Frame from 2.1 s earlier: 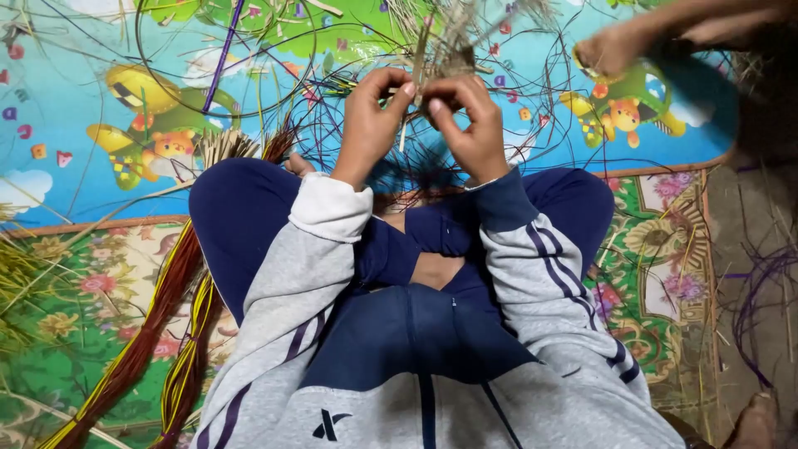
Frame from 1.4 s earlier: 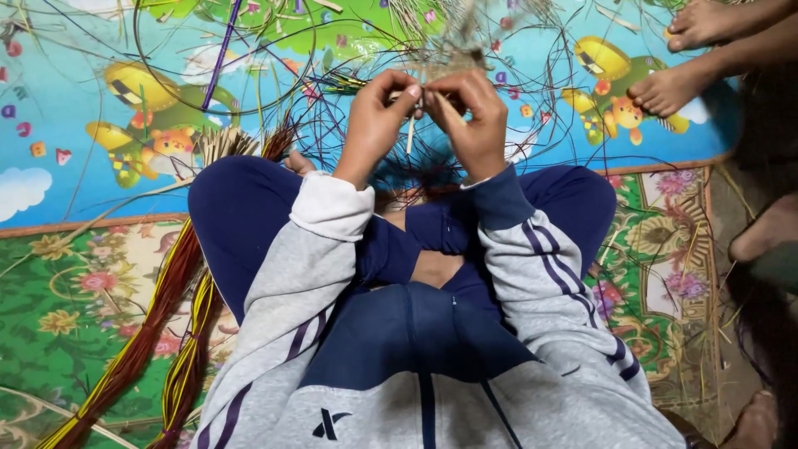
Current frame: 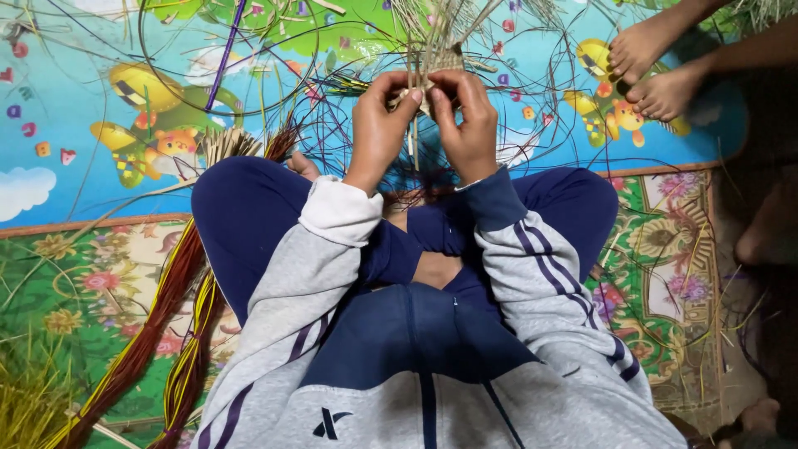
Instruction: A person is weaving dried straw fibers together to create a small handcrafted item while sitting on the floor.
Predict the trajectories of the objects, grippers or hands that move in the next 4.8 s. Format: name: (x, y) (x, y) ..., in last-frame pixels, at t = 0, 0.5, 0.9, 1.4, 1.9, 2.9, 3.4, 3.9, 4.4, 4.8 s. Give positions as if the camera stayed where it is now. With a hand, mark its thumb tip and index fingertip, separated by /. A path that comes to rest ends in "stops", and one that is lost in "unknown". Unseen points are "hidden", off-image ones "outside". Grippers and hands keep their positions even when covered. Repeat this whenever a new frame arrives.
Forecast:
small woven straw piece: (434, 67) (443, 75) (432, 64) (433, 65) (432, 75) (446, 92) (438, 104) (440, 107) (448, 77) (476, 79)
left hand: (416, 98)/(415, 81) (422, 100)/(428, 83) (410, 89)/(414, 83) (413, 86)/(412, 75) (422, 98)/(420, 90) (435, 106)/(440, 95) (438, 108)/(438, 91) (434, 95)/(439, 88) (409, 75)/(403, 65) (348, 35)/(317, 6)
right hand: (436, 95)/(434, 78) (430, 94)/(432, 77) (422, 113)/(422, 102) (442, 108)/(431, 91) (442, 97)/(433, 84) (446, 91)/(451, 83) (439, 105)/(431, 92) (445, 96)/(448, 61) (467, 87)/(439, 85) (456, 90)/(448, 84)

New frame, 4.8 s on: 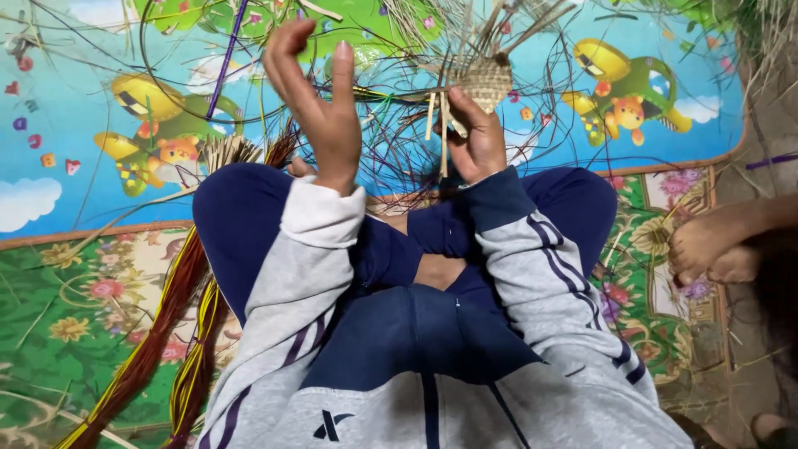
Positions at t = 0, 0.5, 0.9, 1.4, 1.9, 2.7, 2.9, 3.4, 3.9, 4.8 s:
small woven straw piece: (478, 85) (474, 90) (479, 85) (485, 82) (466, 83) (449, 104) (442, 98) (442, 84) (428, 98) (440, 110)
left hand: (344, 50)/(314, 23) (429, 105)/(424, 100) (426, 96)/(421, 94) (439, 100)/(437, 100) (419, 90)/(423, 87) (431, 114)/(429, 106) (429, 113)/(424, 112) (414, 104)/(420, 104) (416, 106)/(419, 105) (429, 123)/(427, 114)
right hand: (457, 97)/(449, 91) (448, 108)/(451, 101) (452, 103)/(458, 95) (456, 102)/(467, 91) (464, 86)/(472, 74) (439, 103)/(442, 101) (442, 102)/(439, 94) (429, 117)/(425, 117) (432, 118)/(433, 101) (437, 107)/(440, 102)

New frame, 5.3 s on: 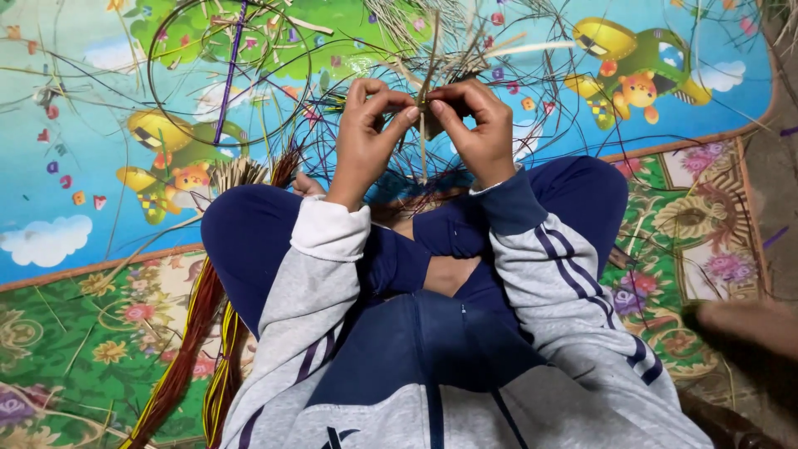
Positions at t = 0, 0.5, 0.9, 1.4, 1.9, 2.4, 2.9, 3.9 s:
small woven straw piece: (426, 110) (433, 85) (423, 86) (424, 94) (424, 118) (426, 116) (422, 89) (419, 117)
left hand: (417, 113)/(411, 108) (405, 112)/(407, 108) (400, 111)/(402, 112) (404, 118)/(406, 112) (413, 121)/(412, 113) (409, 116)/(409, 113) (402, 112)/(396, 97) (403, 116)/(382, 106)
right hand: (434, 106)/(433, 99) (421, 122)/(421, 116) (413, 127)/(405, 129) (420, 134)/(416, 121) (433, 98)/(430, 87) (422, 111)/(423, 107) (411, 139)/(405, 128) (422, 113)/(421, 105)

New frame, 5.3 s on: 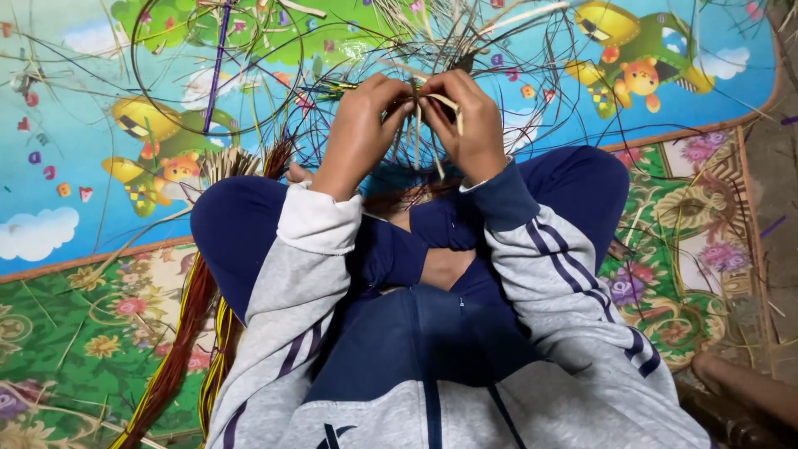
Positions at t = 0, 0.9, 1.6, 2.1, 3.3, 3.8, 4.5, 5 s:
small woven straw piece: (436, 90) (463, 84) (445, 88) (441, 77) (427, 84) (422, 122) (431, 124) (431, 129)
left hand: (411, 108)/(410, 97) (412, 99)/(412, 96) (409, 96)/(407, 94) (400, 107)/(399, 102) (402, 105)/(398, 100) (418, 111)/(421, 107) (419, 109)/(420, 107) (422, 115)/(420, 114)
right hand: (423, 103)/(423, 93) (439, 85)/(486, 49) (415, 96)/(420, 70) (412, 124)/(403, 112) (412, 124)/(410, 112) (423, 101)/(431, 100) (428, 95)/(437, 92) (431, 95)/(431, 95)

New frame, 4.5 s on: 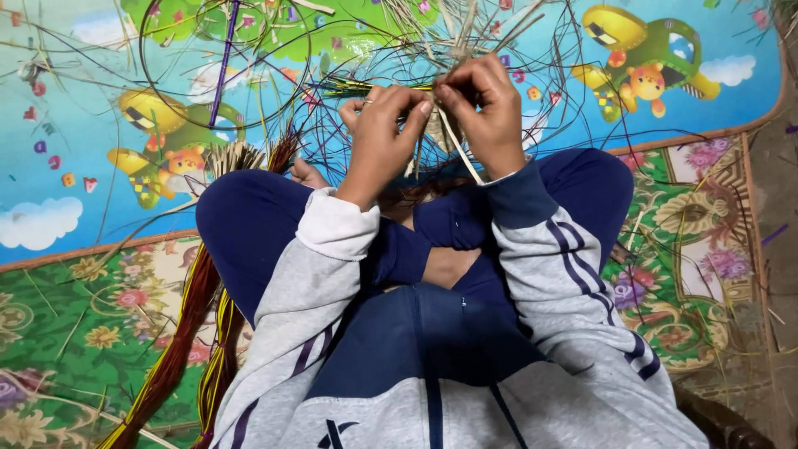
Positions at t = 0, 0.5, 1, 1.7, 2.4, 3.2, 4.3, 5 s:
small woven straw piece: (439, 120) (439, 125) (439, 89) (438, 123) (441, 116) (435, 80) (440, 111) (435, 121)
left hand: (428, 105)/(429, 103) (431, 110)/(428, 109) (411, 103)/(416, 105) (433, 104)/(432, 98) (435, 109)/(430, 105) (420, 101)/(418, 99) (429, 123)/(427, 110) (425, 125)/(428, 106)
right hand: (437, 90)/(446, 88) (440, 90)/(440, 90) (424, 114)/(425, 117) (439, 107)/(438, 108) (453, 90)/(450, 85) (417, 116)/(414, 121) (438, 121)/(435, 99) (430, 117)/(450, 92)

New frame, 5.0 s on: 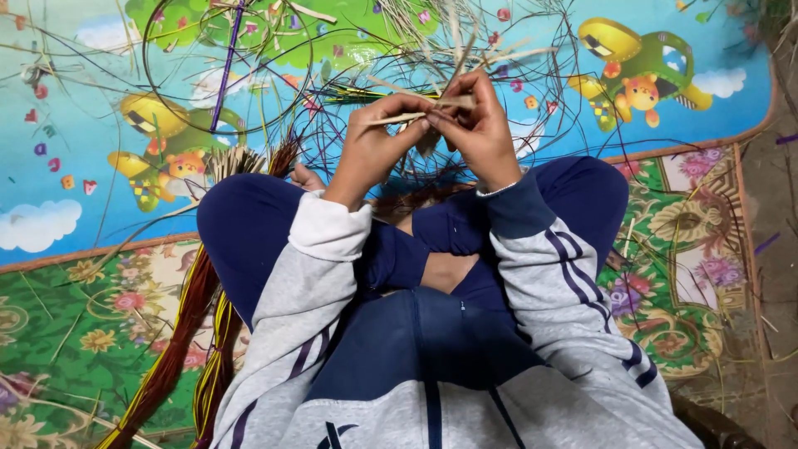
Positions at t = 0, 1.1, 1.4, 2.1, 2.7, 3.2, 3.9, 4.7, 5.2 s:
small woven straw piece: (436, 122) (444, 106) (434, 128) (432, 123) (434, 94) (430, 92) (430, 112) (437, 132) (433, 130)
left hand: (426, 126)/(430, 107) (417, 117)/(417, 104) (417, 113)/(421, 110) (415, 117)/(419, 113) (403, 108)/(412, 111) (408, 106)/(410, 109) (414, 120)/(417, 121) (424, 119)/(422, 117) (427, 118)/(427, 111)
right hand: (431, 118)/(451, 94) (438, 123)/(436, 109) (447, 109)/(437, 108) (436, 105)/(430, 87) (418, 135)/(414, 134) (435, 135)/(423, 118) (426, 137)/(420, 123) (432, 105)/(437, 99) (439, 103)/(439, 88)

